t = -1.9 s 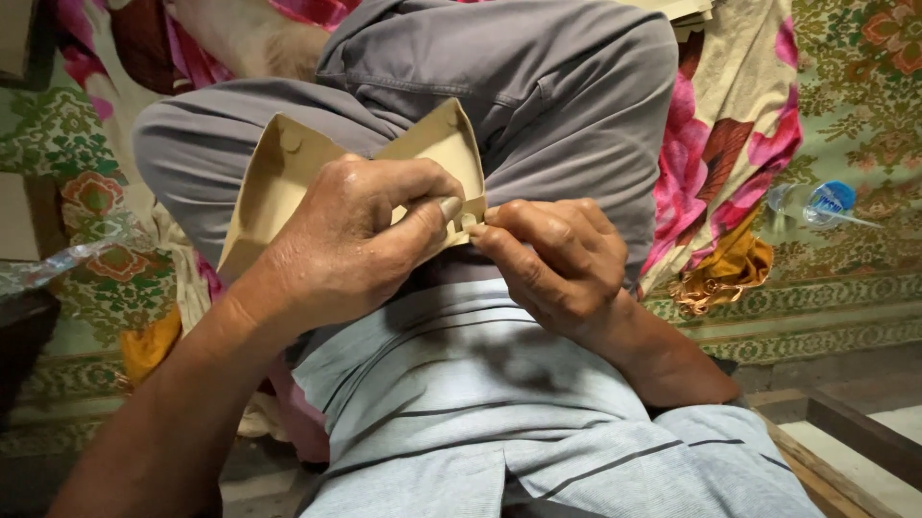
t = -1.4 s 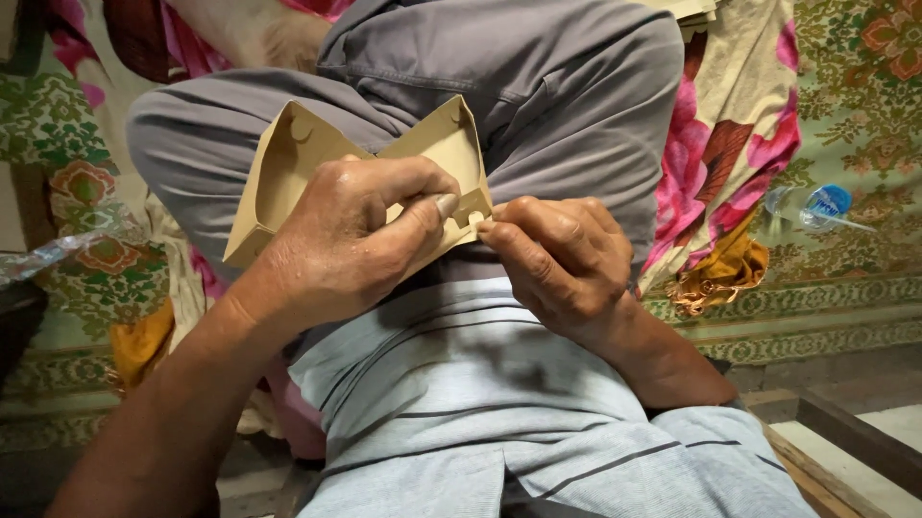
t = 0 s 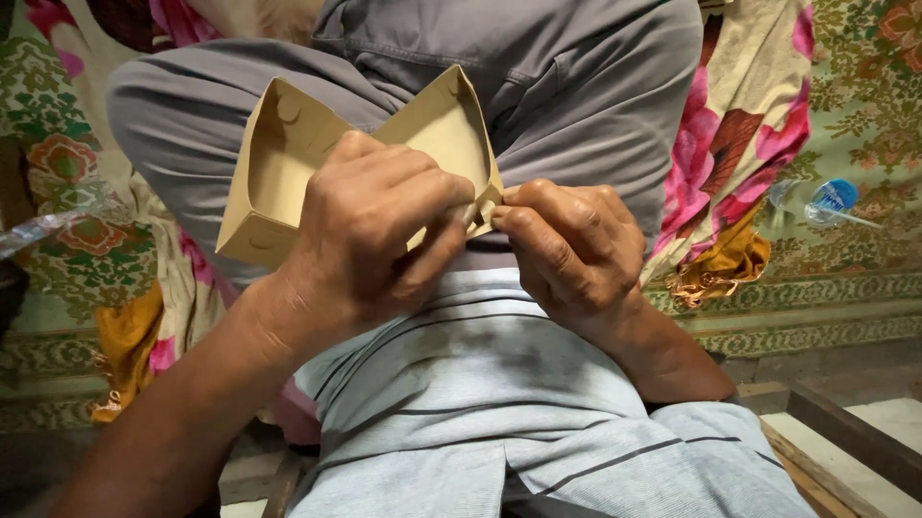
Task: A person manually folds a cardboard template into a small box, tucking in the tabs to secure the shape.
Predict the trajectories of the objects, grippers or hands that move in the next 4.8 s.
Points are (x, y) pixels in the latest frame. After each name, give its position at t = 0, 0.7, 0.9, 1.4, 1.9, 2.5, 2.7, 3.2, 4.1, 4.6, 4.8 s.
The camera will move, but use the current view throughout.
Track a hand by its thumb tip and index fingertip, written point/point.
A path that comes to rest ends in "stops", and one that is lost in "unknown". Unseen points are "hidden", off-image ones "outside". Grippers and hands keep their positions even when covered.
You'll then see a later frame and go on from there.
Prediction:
left hand: (457, 203)/(452, 216) (455, 204)/(450, 221) (457, 209)/(455, 222) (448, 207)/(453, 225) (448, 206)/(460, 224) (439, 207)/(447, 207) (444, 212)/(455, 211) (437, 211)/(454, 208) (451, 193)/(465, 207) (442, 163)/(450, 166) (449, 170)/(453, 183)
right hand: (521, 220)/(503, 213) (506, 222)/(495, 215) (492, 225)/(494, 218) (491, 218)/(488, 210) (489, 218)/(481, 209) (490, 221)/(477, 211) (483, 220)/(483, 210) (490, 217)/(487, 207) (494, 210)/(487, 203) (489, 208)/(492, 189) (513, 227)/(510, 160)

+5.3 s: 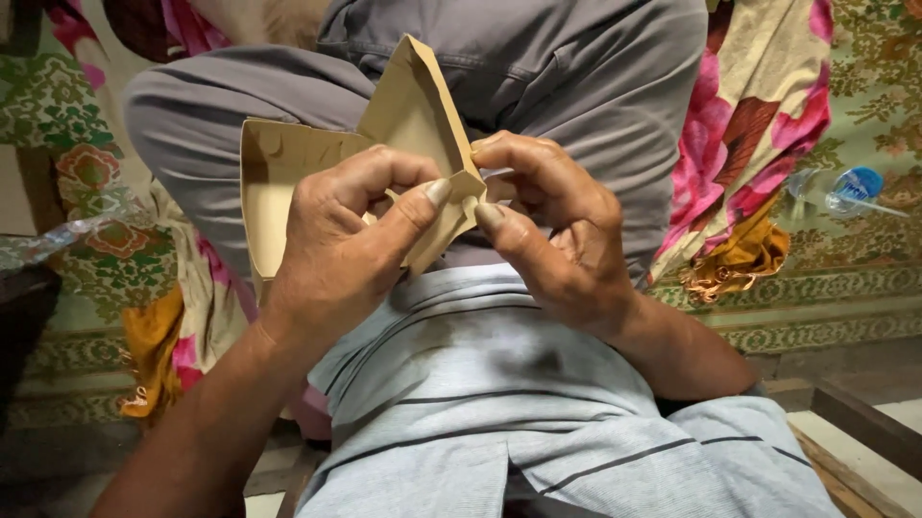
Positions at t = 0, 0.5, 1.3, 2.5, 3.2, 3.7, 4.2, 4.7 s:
tan cardboard clamshell box: (366, 165) (382, 182) (393, 175) (391, 168) (395, 165) (395, 166) stops
left hand: (441, 187)/(443, 203) (476, 213)/(483, 225) (473, 209)/(472, 214) (469, 196)/(472, 187) (467, 192)/(468, 194) stops
right hand: (484, 211)/(477, 162) (510, 231)/(511, 187) (503, 211)/(495, 191) (497, 191)/(499, 156) stops

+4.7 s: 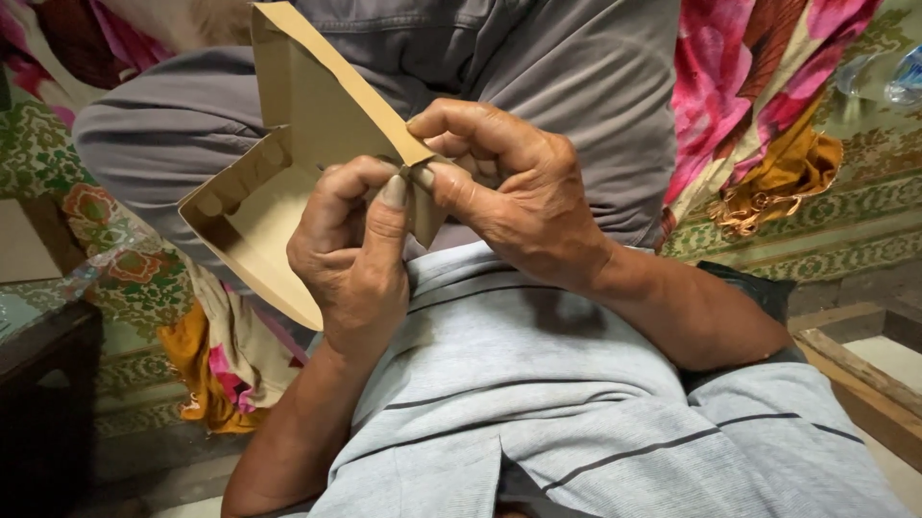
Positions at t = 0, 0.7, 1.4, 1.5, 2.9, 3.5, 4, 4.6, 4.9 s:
tan cardboard clamshell box: (313, 167) (315, 165) (311, 164) (308, 164) (300, 161) (283, 169) (272, 175) (273, 172) (282, 173)
left hand: (394, 183)/(395, 182) (404, 183)/(399, 185) (392, 179)/(394, 180) (388, 178)/(391, 178) (390, 189)/(389, 193) (372, 186)/(376, 190) (366, 185)/(373, 182) (356, 198)/(353, 186) (384, 197)/(384, 191)
right hand: (422, 174)/(413, 132) (426, 168)/(414, 127) (457, 199)/(455, 181) (458, 192)/(453, 180) (424, 190)/(430, 199) (421, 199)/(411, 195) (408, 190)/(415, 194) (409, 184)/(416, 189) (412, 182)/(418, 187)

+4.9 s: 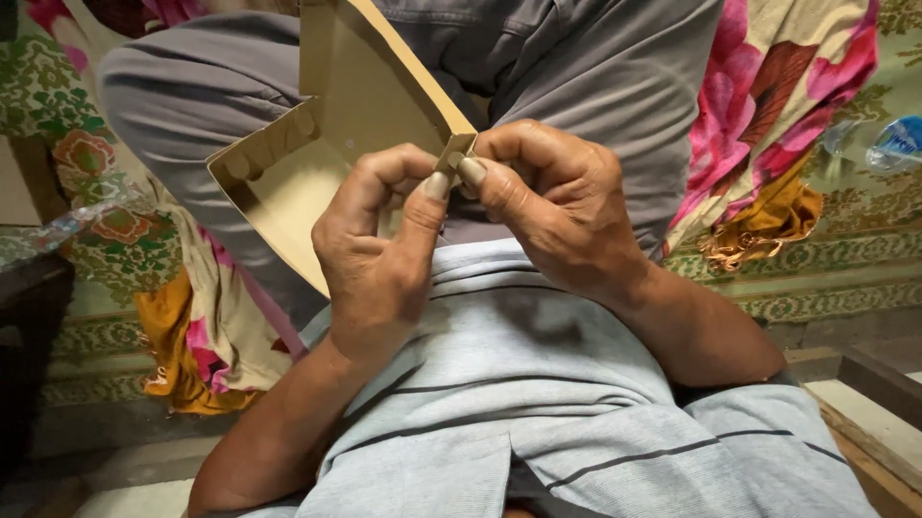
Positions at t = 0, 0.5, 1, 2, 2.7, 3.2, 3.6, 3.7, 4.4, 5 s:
left hand: (439, 178)/(439, 173) (441, 168)/(440, 163) (440, 172)/(443, 174) (449, 180)/(452, 181) (435, 171)/(442, 173) (445, 181)/(448, 182) (452, 184)/(453, 186) (451, 184)/(455, 185) (449, 190)/(452, 188) (453, 194)/(456, 198)
right hand: (469, 167)/(469, 174) (467, 167)/(468, 174) (466, 168)/(477, 185) (473, 167)/(483, 192) (483, 169)/(486, 189) (475, 164)/(485, 193) (479, 165)/(493, 195) (480, 165)/(494, 195) (482, 173)/(496, 195) (485, 184)/(503, 205)

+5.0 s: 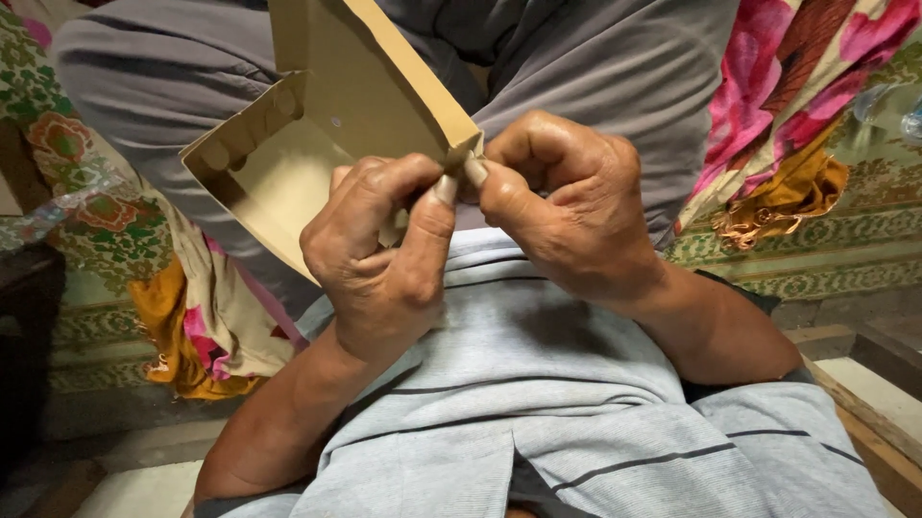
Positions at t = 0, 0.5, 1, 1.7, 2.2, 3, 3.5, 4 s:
left hand: (441, 182)/(445, 186) (428, 182)/(432, 183) (430, 177)/(434, 174) (432, 171)/(435, 173) (432, 158)/(439, 164) (451, 225)/(449, 235) (453, 176)/(435, 150) (451, 171)/(444, 155)
right hand: (477, 169)/(498, 192) (482, 183)/(475, 180) (477, 176)/(477, 139) (474, 188)/(485, 155) (477, 174)/(467, 152) (478, 169)/(473, 162) (455, 161)/(462, 140) (468, 152)/(478, 140)

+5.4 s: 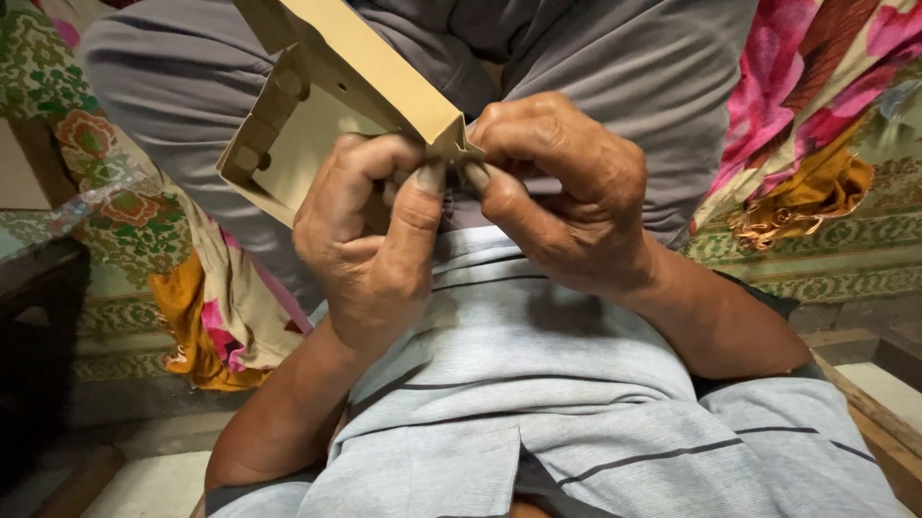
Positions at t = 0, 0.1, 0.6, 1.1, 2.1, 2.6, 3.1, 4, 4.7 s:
tan cardboard clamshell box: (334, 98) (335, 97) (335, 89) (349, 84) (346, 98) (341, 94) (328, 96) (357, 97) (349, 104)
left hand: (429, 166)/(422, 176) (430, 169)/(427, 175) (421, 156)/(421, 160) (398, 149)/(400, 146) (400, 144)/(396, 152) (389, 145)/(383, 152) (381, 154)/(369, 158) (380, 155)/(391, 151) (374, 168)/(373, 165)
right hand: (475, 161)/(475, 153) (480, 161)/(477, 153) (462, 139)/(453, 97) (466, 122)/(436, 101) (444, 109)/(440, 90) (440, 120)/(430, 100) (422, 126)/(417, 107) (447, 139)/(442, 123) (424, 145)/(429, 138)

